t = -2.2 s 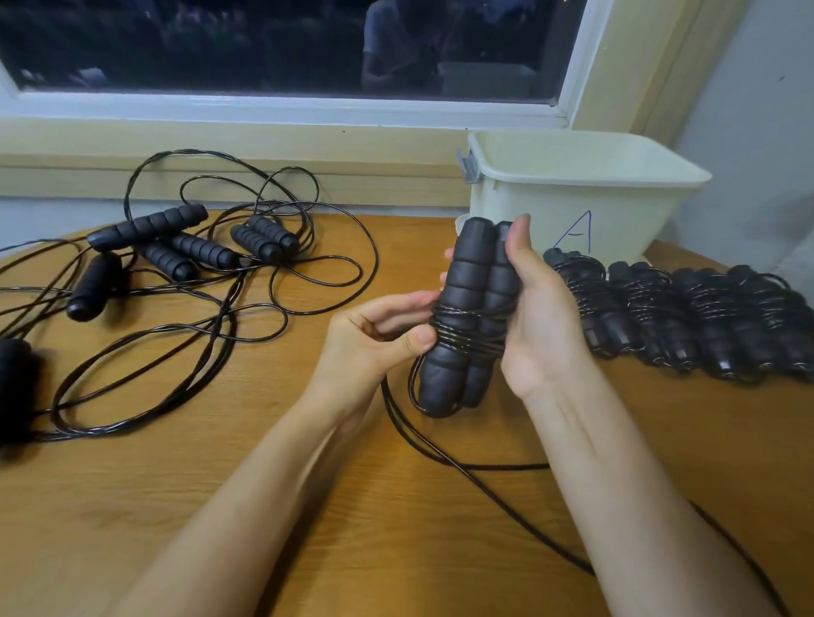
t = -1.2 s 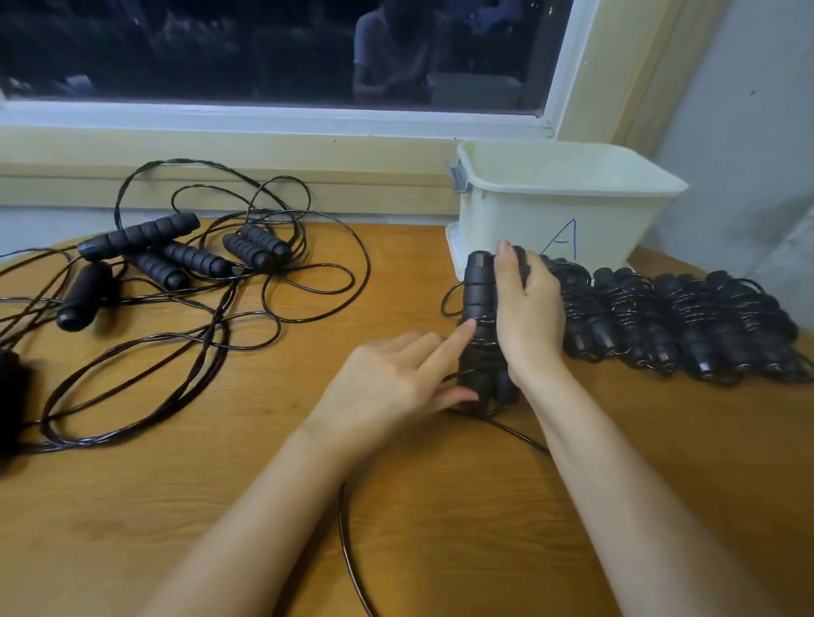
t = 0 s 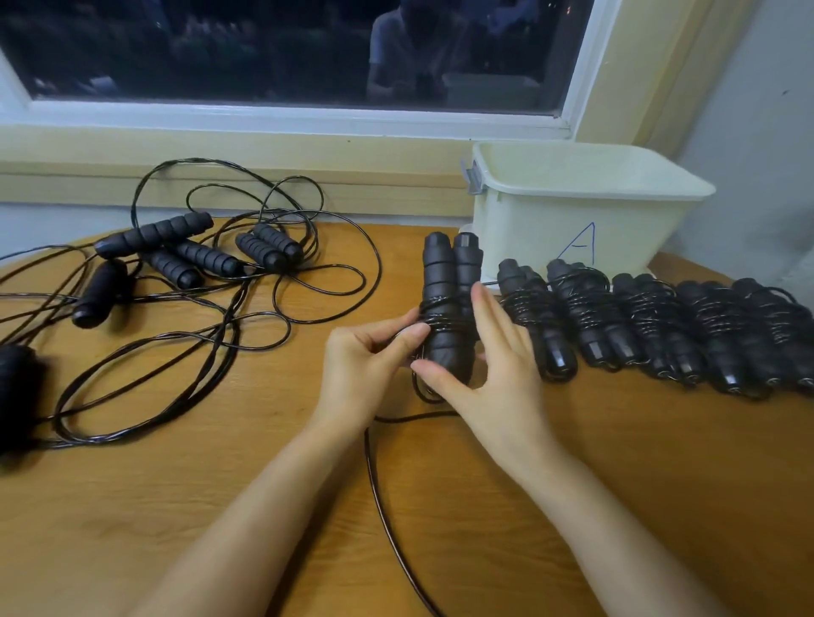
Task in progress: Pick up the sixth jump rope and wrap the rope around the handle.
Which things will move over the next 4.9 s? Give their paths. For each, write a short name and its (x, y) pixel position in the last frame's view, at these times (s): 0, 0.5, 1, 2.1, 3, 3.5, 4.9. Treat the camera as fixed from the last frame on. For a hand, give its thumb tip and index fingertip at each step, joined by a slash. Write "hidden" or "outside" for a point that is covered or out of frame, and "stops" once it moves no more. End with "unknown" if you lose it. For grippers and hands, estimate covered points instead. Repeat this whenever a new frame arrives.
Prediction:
black jump rope with foam handles: (449, 312) (466, 314) (438, 319) (462, 337) (480, 328) (469, 297) (463, 329)
left hand: (422, 327)/(426, 299) (429, 335)/(437, 308) (424, 318)/(419, 293) (467, 367)/(452, 312) (452, 359)/(443, 344) (428, 291)/(405, 279) (449, 347)/(442, 302)
right hand: (414, 356)/(475, 275) (443, 359)/(493, 280) (443, 362)/(461, 296) (484, 332)/(477, 305) (483, 320)/(503, 289) (485, 284)/(492, 270) (421, 366)/(491, 281)

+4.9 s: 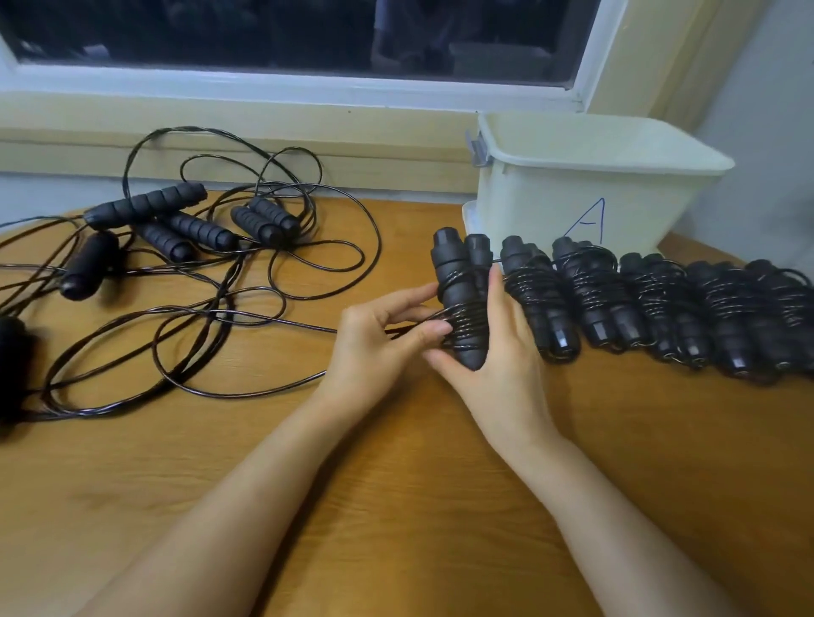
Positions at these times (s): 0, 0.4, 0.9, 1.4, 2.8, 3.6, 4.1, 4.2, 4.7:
black jump rope with foam handles: (463, 305) (461, 301) (442, 306) (447, 309) (465, 303) (452, 302) (446, 307) (447, 314) (453, 310)
left hand: (448, 323)/(442, 277) (427, 306)/(433, 270) (418, 305)/(434, 279) (433, 311)/(425, 283) (441, 321)/(428, 276) (422, 310)/(407, 256) (435, 305)/(419, 273) (437, 306)/(426, 279) (438, 320)/(424, 265)
right hand: (419, 343)/(493, 255) (444, 324)/(487, 265) (448, 321)/(463, 264) (472, 308)/(468, 264) (440, 342)/(502, 259) (434, 330)/(473, 267) (427, 332)/(452, 274) (406, 350)/(452, 269) (429, 338)/(464, 260)

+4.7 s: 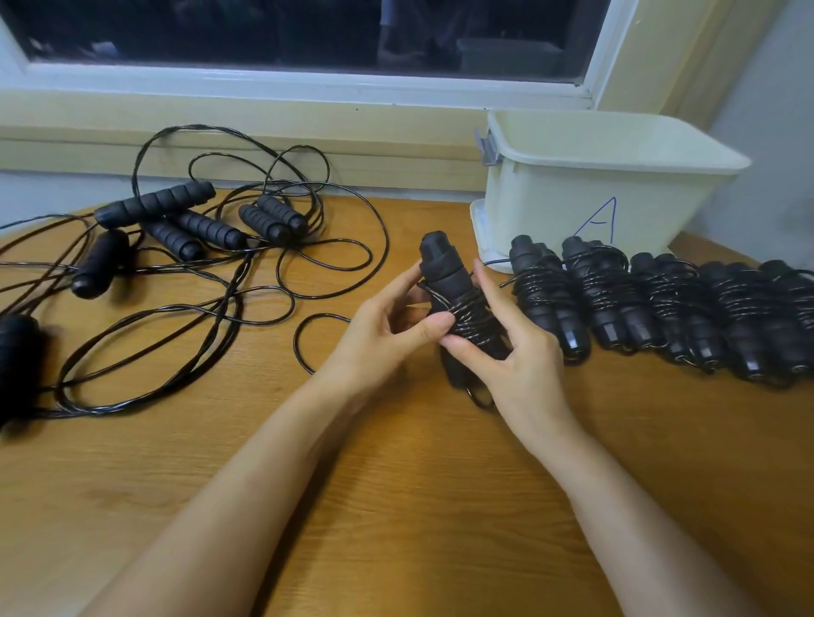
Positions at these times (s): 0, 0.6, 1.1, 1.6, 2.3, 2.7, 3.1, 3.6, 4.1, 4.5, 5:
left hand: (449, 321)/(434, 265) (432, 303)/(418, 252) (439, 304)/(410, 262) (452, 314)/(414, 264) (440, 307)/(418, 272) (430, 303)/(438, 283) (447, 302)/(430, 284) (430, 309)/(417, 260) (431, 304)/(431, 276) (434, 307)/(436, 282) (439, 304)/(419, 284)
right hand: (439, 340)/(474, 261) (465, 317)/(481, 254) (461, 320)/(479, 277) (412, 371)/(490, 278) (434, 342)/(489, 271) (446, 331)/(466, 277) (425, 353)/(457, 290) (456, 337)/(464, 280) (457, 325)/(462, 274) (469, 320)/(469, 268) (481, 311)/(474, 267)

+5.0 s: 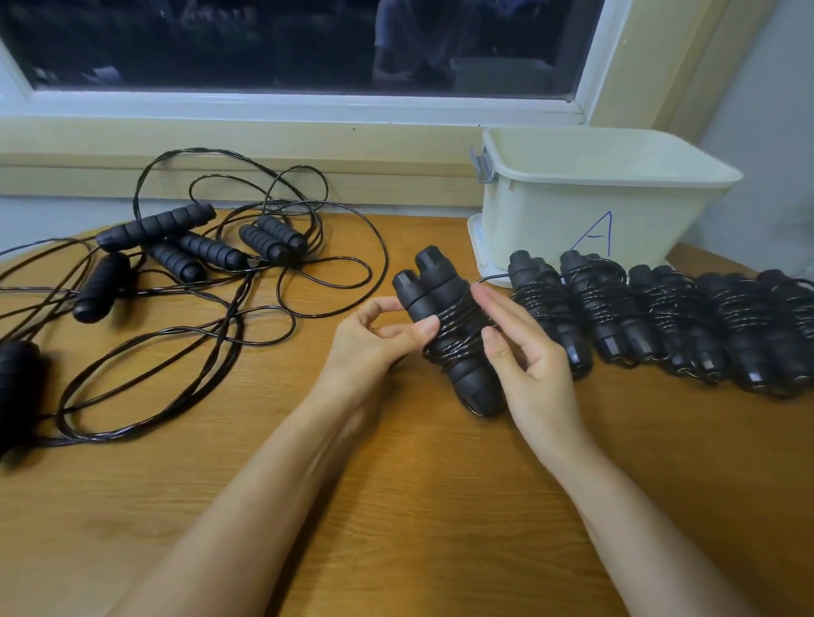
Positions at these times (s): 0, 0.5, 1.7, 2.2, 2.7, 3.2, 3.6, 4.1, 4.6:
black jump rope with foam handles: (453, 329) (453, 331) (455, 330) (448, 322) (454, 338) (466, 340) (450, 354) (446, 366) (458, 391)
left hand: (439, 323)/(419, 302) (445, 322)/(423, 308) (445, 334)/(431, 286) (441, 327)/(434, 285) (417, 307)/(422, 286) (431, 333)/(431, 316) (401, 306)/(428, 295) (392, 302)/(405, 290) (401, 375)/(414, 349)
right hand: (481, 328)/(473, 285) (429, 386)/(462, 286) (444, 352)/(456, 291) (466, 342)/(444, 293) (439, 364)/(460, 289) (447, 367)/(468, 288) (429, 385)/(444, 304) (426, 396)/(441, 308) (453, 421)/(439, 335)

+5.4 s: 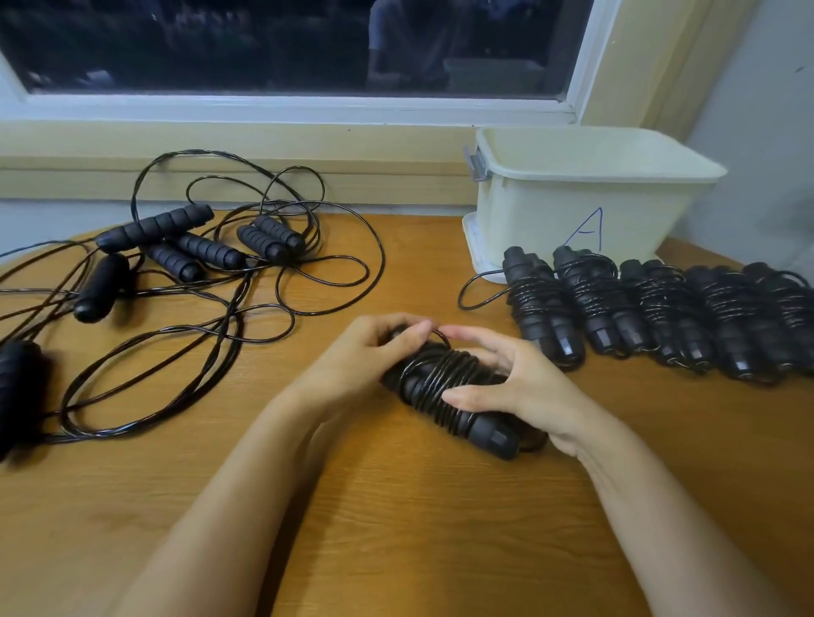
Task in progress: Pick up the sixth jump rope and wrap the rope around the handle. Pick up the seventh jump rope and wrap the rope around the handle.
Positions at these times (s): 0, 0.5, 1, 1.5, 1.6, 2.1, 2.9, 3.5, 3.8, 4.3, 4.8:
black jump rope with foam handles: (448, 387) (455, 340) (457, 349) (456, 343) (451, 329) (442, 350) (444, 352) (542, 331) (713, 344) (766, 386) (804, 397)
left hand: (429, 323)/(445, 323) (410, 297)/(421, 287) (407, 304)/(441, 347) (416, 297)/(421, 282) (368, 272)/(405, 276) (356, 274)/(413, 290) (392, 285)/(408, 281) (447, 361)/(440, 323) (509, 397)/(496, 358) (516, 402)/(505, 372) (417, 384)/(416, 357)
right hand: (438, 407)/(435, 331) (497, 298)/(482, 320) (490, 321)/(508, 314) (499, 310)/(505, 317) (501, 310)/(496, 320) (426, 397)/(439, 291) (426, 394)/(447, 295) (541, 365)/(600, 283) (764, 391)/outside outside (557, 394)/(577, 316)

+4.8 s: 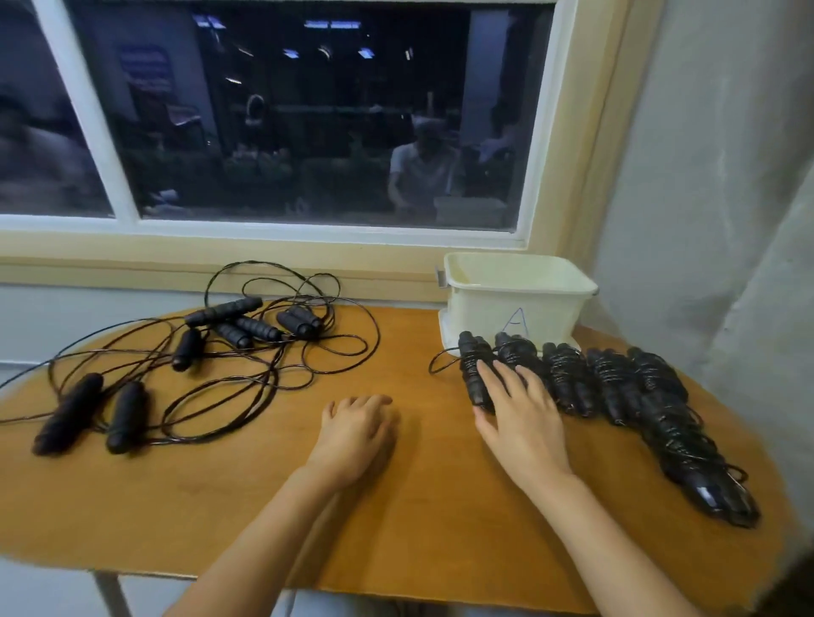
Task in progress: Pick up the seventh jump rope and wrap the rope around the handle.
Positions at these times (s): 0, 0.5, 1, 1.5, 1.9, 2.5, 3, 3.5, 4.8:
black jump rope with foam handles: (300, 322) (300, 322) (299, 318) (343, 386) (329, 439) (328, 446) (325, 448) (325, 449) (340, 422)
left hand: (390, 411)/(392, 397) (292, 368)/(294, 346) (308, 329)/(305, 305) (321, 429)/(334, 386) (307, 420)/(326, 429) (321, 470)/(338, 413) (314, 473)/(332, 419) (313, 473)/(325, 418) (315, 452)/(327, 409)
right hand: (475, 418)/(485, 370) (327, 361)/(321, 333) (316, 329)/(308, 306) (351, 432)/(353, 394) (335, 503)/(327, 461) (368, 433)/(346, 401) (413, 431)/(435, 441) (436, 448)/(424, 411) (440, 455)/(445, 449)

